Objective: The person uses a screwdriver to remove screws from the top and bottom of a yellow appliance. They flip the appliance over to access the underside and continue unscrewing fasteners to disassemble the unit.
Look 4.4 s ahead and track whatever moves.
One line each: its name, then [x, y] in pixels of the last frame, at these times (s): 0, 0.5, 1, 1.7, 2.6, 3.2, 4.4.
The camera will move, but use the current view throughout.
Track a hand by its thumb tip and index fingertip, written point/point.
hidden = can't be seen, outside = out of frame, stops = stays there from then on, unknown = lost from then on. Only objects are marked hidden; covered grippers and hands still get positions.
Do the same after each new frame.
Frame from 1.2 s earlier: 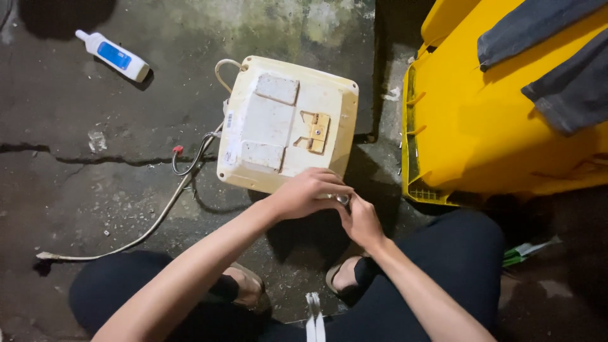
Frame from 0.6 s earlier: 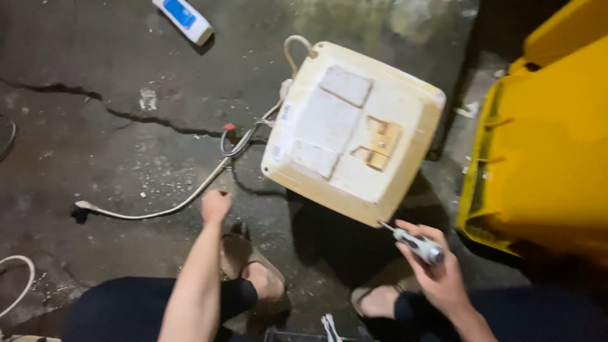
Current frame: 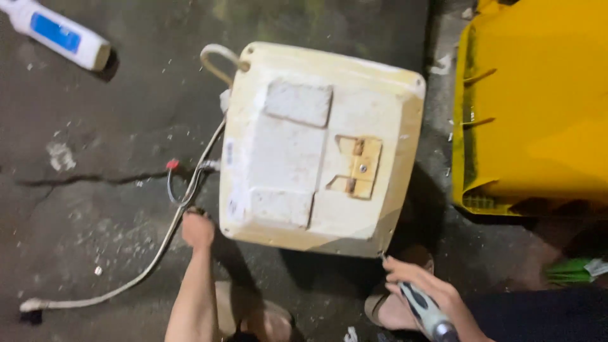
white and blue screwdriver: [418, 302] [514, 221] [457, 214] [484, 214] [497, 167] [476, 106] [493, 115]
small metal screw: hidden hidden hidden [380, 245] [373, 209] [351, 171] [373, 174]
left hand: [204, 215]/[201, 214] [203, 221]/[201, 221] [286, 292]/[291, 286] [369, 258]/[378, 242] [365, 222]/[370, 212] [345, 183]/[343, 168] [373, 181]/[373, 170]
right hand: [396, 295]/[390, 281] [484, 226]/[471, 221] [446, 218]/[432, 209] [462, 213]/[452, 209] [466, 180]/[454, 163] [446, 121]/[428, 111] [450, 137]/[440, 122]

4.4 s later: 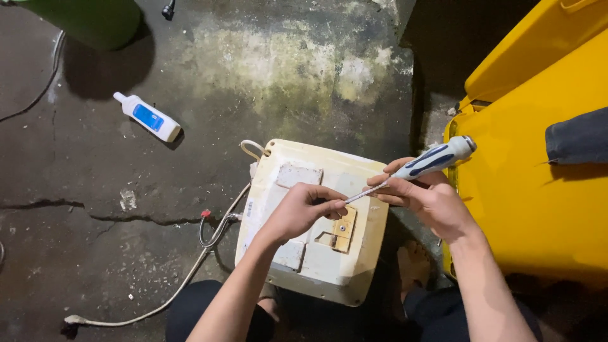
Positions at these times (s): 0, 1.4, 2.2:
white and blue screwdriver: [418, 167] [446, 146] [456, 152]
small metal screw: [345, 203] [335, 178] [344, 178]
left hand: [344, 207]/[347, 202] [335, 187]/[332, 175] [338, 182]/[342, 177]
right hand: [394, 180]/[388, 171] [427, 141]/[428, 140] [449, 146]/[445, 145]

